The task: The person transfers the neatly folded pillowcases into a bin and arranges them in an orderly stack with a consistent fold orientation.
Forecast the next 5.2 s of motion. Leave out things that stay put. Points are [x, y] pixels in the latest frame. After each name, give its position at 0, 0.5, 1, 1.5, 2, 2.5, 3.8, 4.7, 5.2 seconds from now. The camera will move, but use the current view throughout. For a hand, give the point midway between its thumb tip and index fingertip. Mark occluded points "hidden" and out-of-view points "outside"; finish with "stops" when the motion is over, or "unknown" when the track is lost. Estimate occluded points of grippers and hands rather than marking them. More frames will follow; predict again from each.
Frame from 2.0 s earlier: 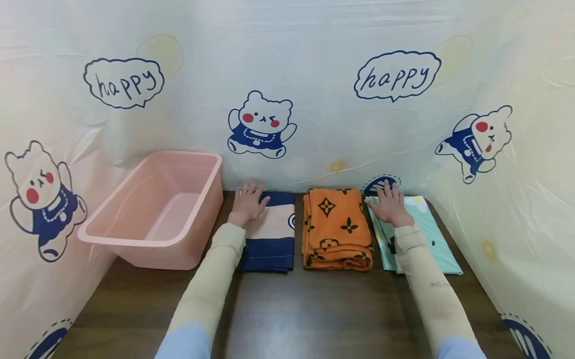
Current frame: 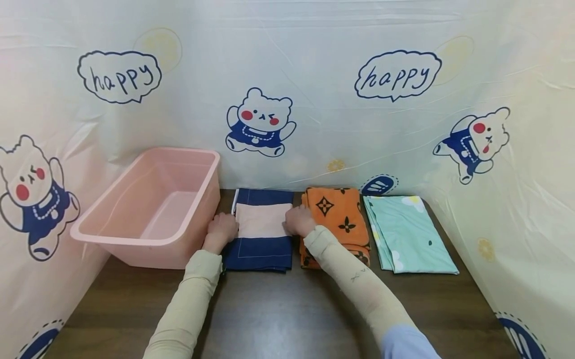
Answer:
navy and pink striped pillowcase: [261, 227] [262, 227] [262, 227] [263, 224] [264, 221] [264, 220] [257, 222] [254, 218] [250, 215]
left hand: [224, 227] [226, 228] [230, 225] [233, 218] [233, 214] [232, 210] [224, 207] [219, 202] [215, 199]
right hand: [281, 226] [281, 229] [280, 226] [279, 215] [279, 213] [280, 213] [276, 215] [275, 212] [273, 208]

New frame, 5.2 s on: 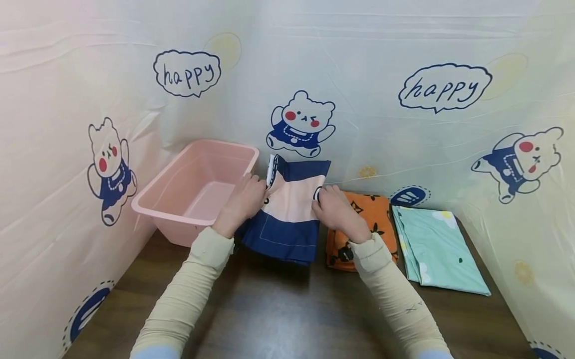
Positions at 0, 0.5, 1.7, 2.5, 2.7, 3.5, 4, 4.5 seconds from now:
navy and pink striped pillowcase: [287, 208] [285, 203] [278, 193] [274, 186] [273, 183] [259, 173] [248, 169] [239, 166]
left hand: [255, 191] [253, 184] [247, 171] [242, 163] [240, 162] [223, 154] [213, 149] [204, 145]
right hand: [310, 205] [307, 201] [301, 190] [297, 183] [297, 181] [283, 170] [273, 164] [263, 160]

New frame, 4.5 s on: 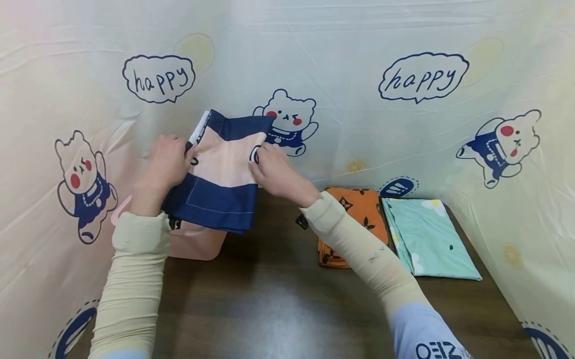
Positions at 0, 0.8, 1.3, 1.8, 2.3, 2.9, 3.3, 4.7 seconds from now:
navy and pink striped pillowcase: [219, 171] [205, 167] [198, 167] [189, 170] [184, 173] [182, 180] [183, 185] [186, 192]
left hand: [181, 151] [167, 149] [160, 148] [150, 150] [143, 155] [141, 160] [145, 163] [150, 174]
right hand: [243, 163] [224, 160] [222, 162] [215, 166] [209, 169] [208, 175] [210, 179] [208, 185]

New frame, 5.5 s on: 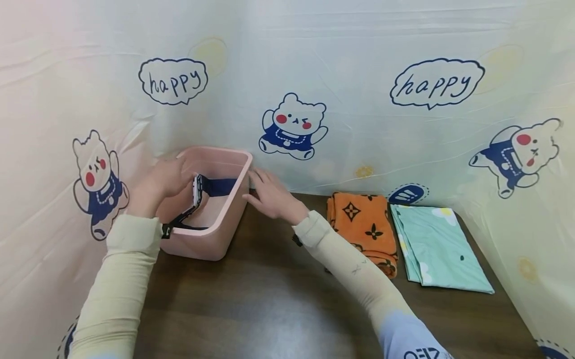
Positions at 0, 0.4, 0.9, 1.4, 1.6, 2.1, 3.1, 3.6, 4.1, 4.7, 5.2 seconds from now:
left hand: [183, 162] [209, 177] [263, 194] [304, 221] [313, 224] [330, 222] [332, 232] [331, 233] [331, 234] stops
right hand: [237, 183] [274, 202] [327, 222] [359, 227] [368, 224] [376, 230] [375, 238] stops

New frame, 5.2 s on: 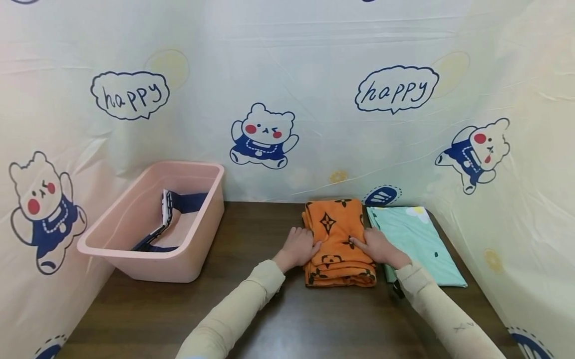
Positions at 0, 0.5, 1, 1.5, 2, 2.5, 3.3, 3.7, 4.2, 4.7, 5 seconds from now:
orange patterned pillowcase: [338, 241] [338, 241] [337, 241] [337, 241] [335, 239] [331, 237] [327, 235] [324, 235] [319, 234] [315, 233] [313, 233]
left hand: [306, 246] [305, 245] [307, 247] [306, 245] [305, 241] [301, 240] [296, 238] [294, 237] [289, 235] [285, 236] [282, 235]
right hand: [351, 245] [351, 243] [350, 244] [351, 243] [350, 241] [347, 239] [343, 237] [340, 236] [336, 235] [332, 234] [330, 235]

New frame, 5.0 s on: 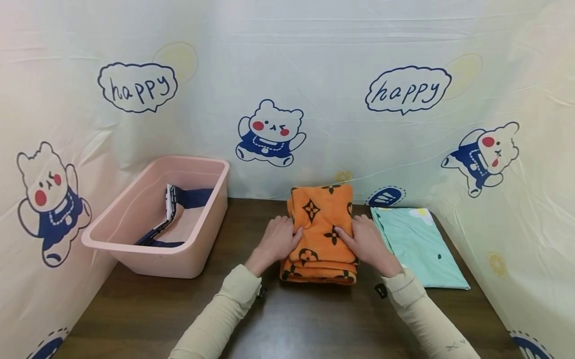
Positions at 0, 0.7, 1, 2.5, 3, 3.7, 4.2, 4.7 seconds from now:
orange patterned pillowcase: [319, 232] [314, 228] [313, 227] [301, 220] [298, 216] [292, 214] [288, 212] [285, 209]
left hand: [288, 234] [282, 232] [280, 232] [269, 218] [267, 214] [259, 210] [255, 209] [251, 205]
right hand: [336, 235] [330, 229] [329, 228] [318, 222] [312, 216] [306, 214] [304, 211] [301, 208]

